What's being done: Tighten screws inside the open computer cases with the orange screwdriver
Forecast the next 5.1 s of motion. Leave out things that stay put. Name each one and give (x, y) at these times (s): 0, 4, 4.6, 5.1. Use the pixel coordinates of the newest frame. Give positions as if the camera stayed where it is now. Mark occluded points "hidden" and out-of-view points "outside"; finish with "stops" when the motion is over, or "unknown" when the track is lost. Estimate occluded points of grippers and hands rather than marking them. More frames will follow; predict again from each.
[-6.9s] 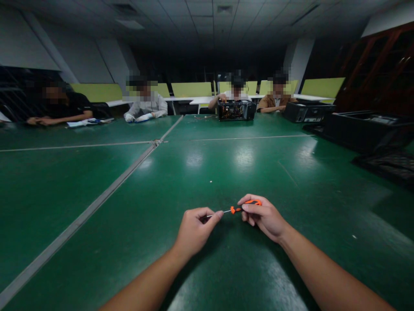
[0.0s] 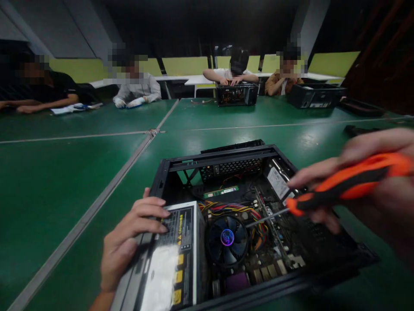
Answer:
orange and black screwdriver: hidden (245, 235) (206, 251) (204, 238)
open black computer case: (233, 233) (219, 234) (216, 237) (217, 237)

